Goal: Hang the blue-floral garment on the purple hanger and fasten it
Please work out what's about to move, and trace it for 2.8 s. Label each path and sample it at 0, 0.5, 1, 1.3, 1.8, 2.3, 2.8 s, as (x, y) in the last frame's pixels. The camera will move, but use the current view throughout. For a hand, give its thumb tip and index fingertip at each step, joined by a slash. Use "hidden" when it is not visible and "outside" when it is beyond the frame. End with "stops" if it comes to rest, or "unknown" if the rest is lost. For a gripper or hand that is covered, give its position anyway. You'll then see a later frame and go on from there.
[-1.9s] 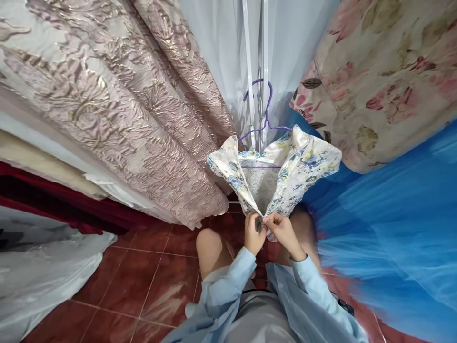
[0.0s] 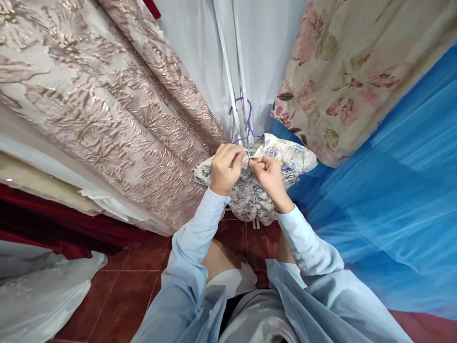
white garment with blue flowers: (253, 189) (253, 176) (281, 174) (283, 180) (277, 225) (280, 188) (263, 184)
left hand: (243, 153)/(244, 154) (178, 164)/(185, 168) (277, 202)/(279, 204) (296, 205)/(295, 207) (264, 222)/(252, 227) (241, 215)/(241, 211) (205, 177)/(209, 177)
right hand: (248, 163)/(254, 169) (252, 208)/(253, 213) (257, 221)/(256, 211) (260, 235)/(257, 227) (285, 219)/(283, 222) (306, 130)/(307, 131) (291, 153)/(287, 159)

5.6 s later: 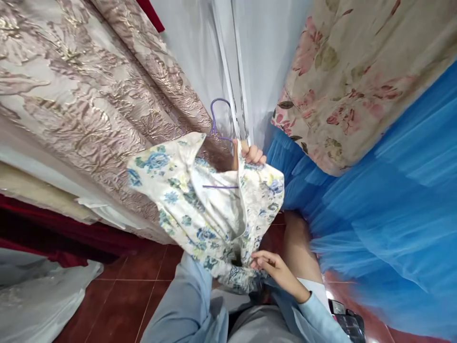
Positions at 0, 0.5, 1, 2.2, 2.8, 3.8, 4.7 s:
white garment with blue flowers: (214, 210) (225, 208) (239, 195) (245, 189) (251, 188) (240, 200) (250, 188)
right hand: (258, 259)/(250, 257) (274, 240)/(281, 228) (254, 226)/(259, 225) (249, 236)/(253, 243) (240, 208)/(242, 216) (236, 169)/(238, 178) (242, 223)/(243, 228)

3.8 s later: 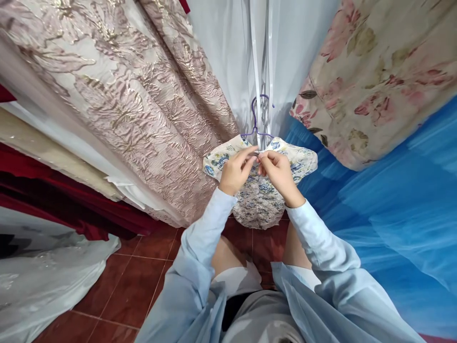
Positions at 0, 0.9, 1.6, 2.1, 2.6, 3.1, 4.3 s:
white garment with blue flowers: (258, 186) (264, 179) (282, 228) (291, 208) (286, 180) (270, 197) (265, 189)
right hand: (257, 155)/(257, 164) (254, 212)/(255, 216) (282, 220)/(280, 225) (317, 178)/(323, 172) (295, 134)/(301, 130) (278, 154)/(276, 150) (285, 150)/(282, 148)

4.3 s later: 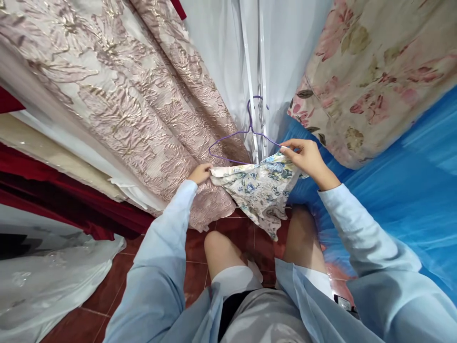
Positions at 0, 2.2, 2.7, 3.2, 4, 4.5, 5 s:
white garment with blue flowers: (263, 189) (239, 207) (246, 195) (256, 187) (264, 180) (272, 179) (272, 180)
purple wire hanger: (251, 143) hidden hidden (264, 139) stops
right hand: (281, 150)/(279, 148) (279, 238)/(275, 238) (286, 229)/(279, 227) (264, 216)/(264, 211) (258, 226)/(261, 232) (260, 202)/(263, 210) (267, 148)/(268, 156)

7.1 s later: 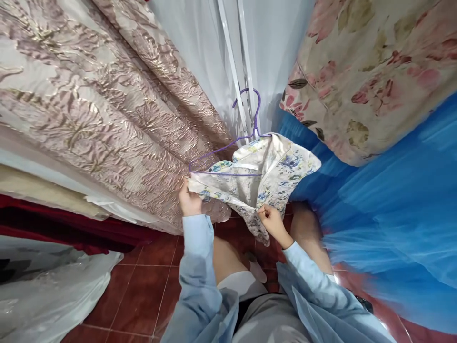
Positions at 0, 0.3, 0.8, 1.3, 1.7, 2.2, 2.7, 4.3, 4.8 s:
white garment with blue flowers: (261, 181) (280, 185) (297, 231) (314, 247) (308, 223) (273, 196) (263, 181) (249, 205) (244, 188)
purple wire hanger: (255, 145) (255, 145) (255, 145) (255, 145) (255, 145) (255, 145) (255, 145) hidden (236, 148)
left hand: (185, 175)/(192, 178) (243, 196)/(243, 200) (293, 218)/(291, 215) (316, 254)/(313, 243) (263, 231)/(258, 229) (213, 204)/(213, 203) (199, 146)/(195, 133) unknown
right hand: (259, 212)/(258, 216) (268, 215)/(277, 202) (288, 226)/(284, 231) (324, 244)/(301, 238) (345, 184)/(348, 195) (303, 141)/(311, 150) (304, 145)/(307, 148) (277, 255)/(273, 255) (255, 216)/(256, 218)

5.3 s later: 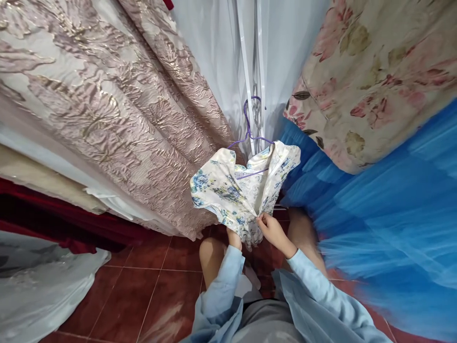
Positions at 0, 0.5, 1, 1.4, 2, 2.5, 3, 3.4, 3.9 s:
white garment with blue flowers: (245, 191) (252, 183) (248, 181) (249, 189) (252, 189) (249, 178) (256, 187) (273, 214) (292, 229)
left hand: (233, 219)/(238, 217) (253, 224)/(252, 223) (251, 229)/(251, 233) (256, 234)/(256, 238) (246, 160)/(248, 159) (226, 159)/(230, 157) unknown
right hand: (257, 218)/(259, 224) (250, 225)/(255, 233) (244, 184)/(247, 197) (248, 156)/(249, 167) (250, 165)/(255, 171) (250, 195)/(250, 197) (249, 221)/(248, 220) (257, 214)/(259, 195) (298, 203)/(298, 211)

